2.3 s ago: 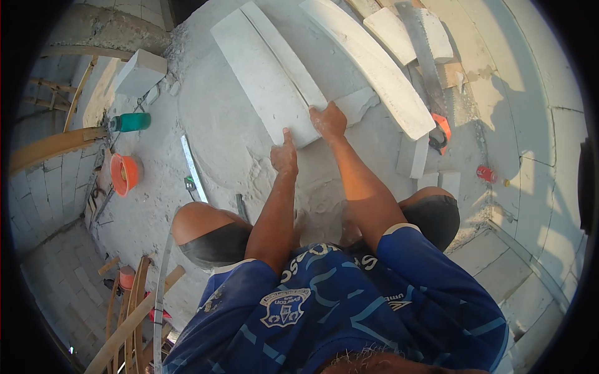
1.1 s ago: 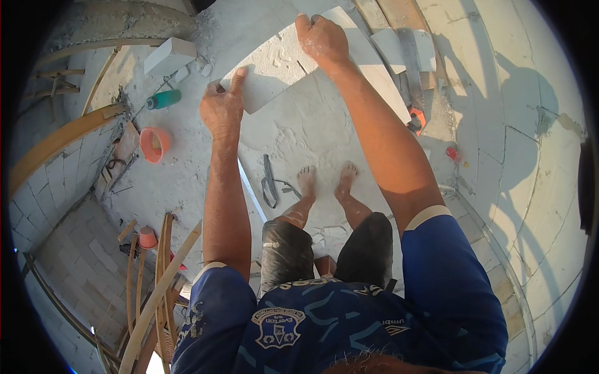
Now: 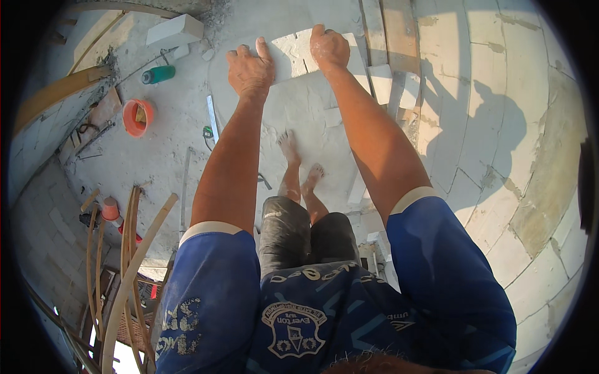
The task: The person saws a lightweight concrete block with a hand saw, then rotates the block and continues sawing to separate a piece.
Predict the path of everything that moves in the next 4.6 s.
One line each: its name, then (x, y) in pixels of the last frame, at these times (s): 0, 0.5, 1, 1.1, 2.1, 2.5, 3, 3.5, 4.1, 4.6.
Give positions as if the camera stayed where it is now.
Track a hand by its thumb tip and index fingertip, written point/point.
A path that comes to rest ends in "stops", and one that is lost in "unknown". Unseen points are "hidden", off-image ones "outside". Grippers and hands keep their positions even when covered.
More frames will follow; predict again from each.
white lightweight concrete block: (292, 56) (293, 61) (292, 63) (292, 63) (293, 62) (292, 63) (288, 62) (289, 71) (293, 63) (291, 62)
left hand: (262, 38)/(246, 48) (263, 46)/(252, 54) (265, 50)/(253, 58) (265, 49)/(252, 58) (265, 49)/(251, 58) (264, 50)/(251, 58) (261, 45)/(247, 57) (268, 53)/(254, 60) (270, 42)/(253, 54) (268, 41)/(248, 50)
right hand: (319, 23)/(320, 39) (322, 31)/(325, 45) (322, 37)/(325, 48) (321, 37)/(324, 48) (321, 37)/(324, 50) (320, 38)/(324, 50) (317, 34)/(320, 48) (323, 53)/(323, 64) (327, 35)/(325, 50) (325, 41)/(318, 55)

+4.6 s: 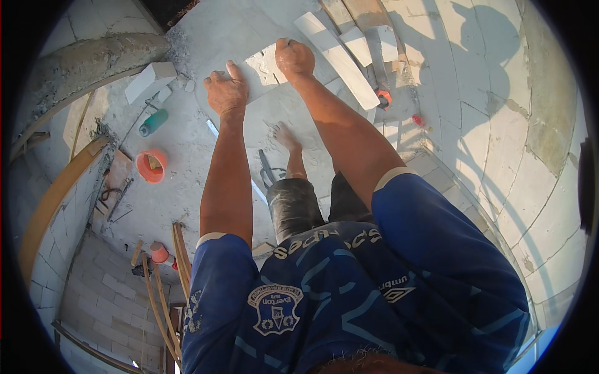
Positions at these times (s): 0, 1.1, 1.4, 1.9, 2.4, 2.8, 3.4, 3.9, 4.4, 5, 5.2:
white lightweight concrete block: (262, 69) (263, 75) (266, 78) (263, 72) (271, 71) (248, 75) (249, 75) (273, 68) (265, 70) stops
hand saw with orange handle: (378, 67) (378, 67) (378, 67) (378, 67) (378, 67) (378, 67) (381, 78) (404, 85) (358, 96) (306, 118) (306, 120)
left hand: (233, 62)/(220, 75) (236, 67)/(224, 79) (248, 66)/(230, 69) (255, 65)/(234, 62) (234, 73)/(215, 73) (214, 96)/(194, 79) (215, 90)/(197, 80) (238, 73)/(225, 71) (253, 62)/(239, 61) (256, 59)/(243, 61) (255, 58)/(242, 59)
right hand: (283, 38)/(284, 51) (286, 41)/(286, 53) (287, 42)/(288, 54) (275, 40)/(278, 53) (372, 94)/(372, 95) (379, 111)/(378, 107) (375, 114)/(375, 113) (397, 120)/(401, 119) (376, 141)/(378, 126) (329, 151)/(337, 130) (330, 154)/(339, 133)

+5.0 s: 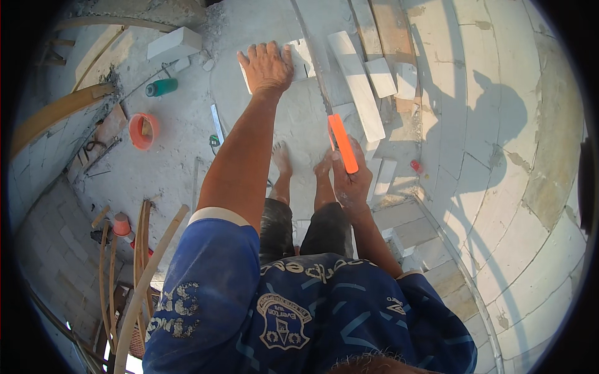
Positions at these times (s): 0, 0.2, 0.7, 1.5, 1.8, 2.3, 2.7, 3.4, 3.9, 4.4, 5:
white lightweight concrete block: (288, 64) (288, 62) (289, 59) (290, 55) (289, 53) (291, 57) (292, 57) (288, 52) (291, 57) (287, 53) (284, 49)
hand saw with orange handle: (325, 98) (326, 99) (326, 102) (312, 78) (313, 95) (305, 63) (313, 85) (316, 74) (322, 83) (326, 106) (343, 117)
right hand: (331, 152)/(345, 135) (331, 157)/(346, 139) (331, 169)/(348, 147) (336, 145)/(345, 125) (328, 142)/(340, 122) (321, 112)/(325, 104) (331, 132)/(331, 123) (323, 133)/(326, 119) (327, 141)/(330, 126) (326, 155)/(330, 137) (331, 166)/(337, 145)

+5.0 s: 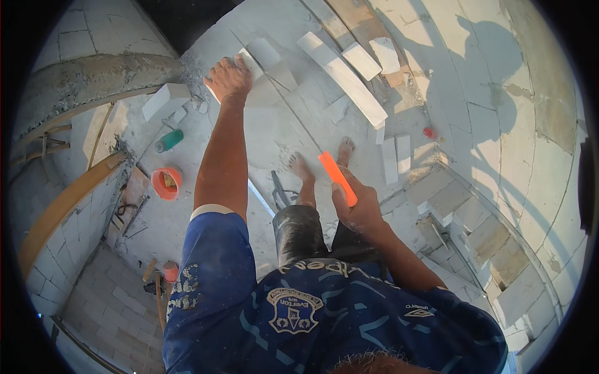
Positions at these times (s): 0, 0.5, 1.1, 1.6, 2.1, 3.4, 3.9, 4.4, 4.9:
white lightweight concrete block: (256, 75) (256, 73) (253, 77) (273, 98) (296, 120) (266, 116) (261, 111) (252, 102) (251, 100)
hand saw with orange handle: (301, 126) (300, 116) (275, 85) (301, 116) (321, 149) (280, 143) (271, 127) (252, 110) (247, 105)
left hand: (241, 57)/(230, 63) (237, 54)/(226, 61) (251, 98)/(224, 59) (268, 123)/(250, 89) (283, 150)/(275, 121) (251, 103)/(236, 95) (240, 91)/(226, 86) (233, 78)/(224, 78) (230, 75)/(223, 76)
right hand: (325, 167)/(326, 145) (322, 153)/(322, 135) (302, 124)/(303, 113) (328, 167)/(331, 145) (342, 205)/(346, 185) (297, 177)/(301, 156) (289, 154)/(291, 145) (276, 146)/(280, 136) (274, 138)/(281, 139)

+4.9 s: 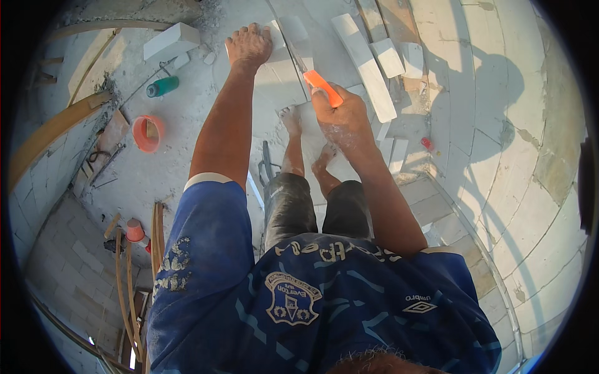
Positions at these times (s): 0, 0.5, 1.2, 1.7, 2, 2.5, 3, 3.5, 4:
hand saw with orange handle: (295, 60) (300, 81) (309, 94) (301, 78) (305, 94) (314, 105) (317, 105) (313, 100) (308, 88)
left hand: (265, 27)/(253, 26) (257, 21)/(245, 21) (257, 20)/(245, 20) (256, 20)/(242, 21) stops
right hand: (317, 105)/(318, 109) (313, 131)/(317, 117) (329, 135)/(329, 120) (319, 115)/(321, 104) (323, 134)/(327, 121) (330, 143)/(332, 123) (334, 145)/(334, 128) (334, 141)/(332, 125) (326, 124)/(328, 112)

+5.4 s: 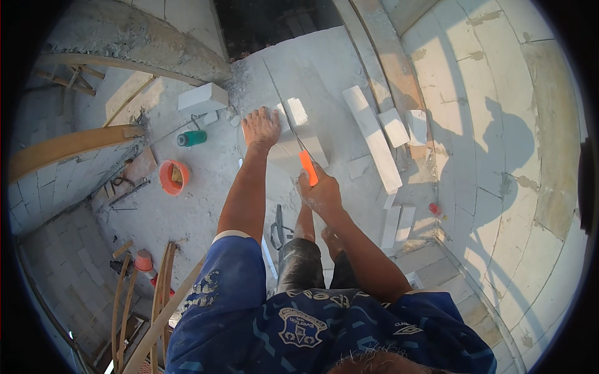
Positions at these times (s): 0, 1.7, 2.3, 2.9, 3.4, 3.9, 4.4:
white lightweight concrete block: (288, 133) (303, 164) (298, 164) (297, 169) (306, 167) (306, 170) (299, 177)
hand saw with orange handle: (295, 134) (309, 172) (311, 175) (304, 180) (318, 183) (320, 186) (312, 186)
left hand: (274, 109)/(264, 110) (292, 156)/(279, 147) (286, 154)/(272, 152) (282, 161)/(268, 155) (300, 157)/(288, 149) (301, 162)/(288, 157) (291, 172)/(277, 169)
right hand: (302, 172)/(312, 160) (321, 231)/(330, 213) (335, 219)/(339, 201) (319, 230)/(326, 211) (320, 233)/(328, 219) (335, 232)/(341, 217) (335, 232)/(341, 216)

